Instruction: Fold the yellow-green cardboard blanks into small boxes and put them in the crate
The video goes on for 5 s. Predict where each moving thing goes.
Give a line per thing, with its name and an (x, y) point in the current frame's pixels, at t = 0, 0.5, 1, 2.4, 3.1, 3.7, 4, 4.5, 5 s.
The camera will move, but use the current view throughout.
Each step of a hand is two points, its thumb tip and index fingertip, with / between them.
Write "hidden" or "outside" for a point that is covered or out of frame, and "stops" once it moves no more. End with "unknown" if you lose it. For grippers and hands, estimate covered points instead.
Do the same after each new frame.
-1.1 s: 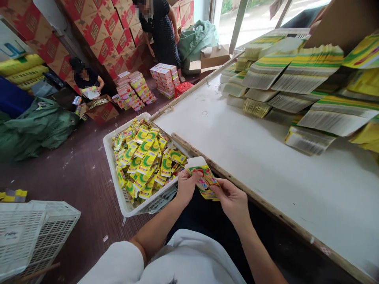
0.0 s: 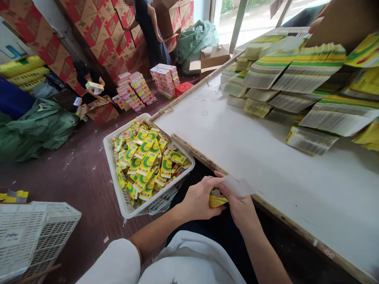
yellow-green cardboard box blank: (221, 195) (212, 193) (215, 192) hidden hidden hidden hidden hidden hidden
left hand: (225, 209)/(223, 181) (221, 207)/(212, 179) (215, 206)/(218, 178) (169, 183)/(162, 172) (167, 185)/(166, 180) (166, 186)/(166, 182) stops
right hand: (218, 182)/(214, 172) (213, 196)/(202, 182) (211, 199)/(206, 196) (238, 172)/(235, 164) (240, 173)/(237, 167) (243, 174)/(240, 169) (245, 180)/(243, 178) (239, 186)/(242, 182) (239, 186)/(242, 183)

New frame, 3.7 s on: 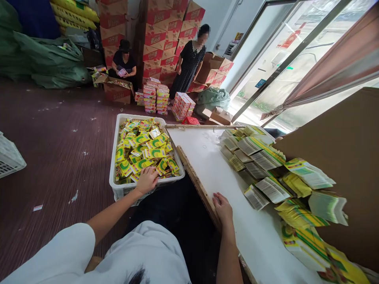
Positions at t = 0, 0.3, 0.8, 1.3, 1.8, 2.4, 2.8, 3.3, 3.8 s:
right hand: (214, 198)/(213, 194) (215, 201)/(212, 201) stops

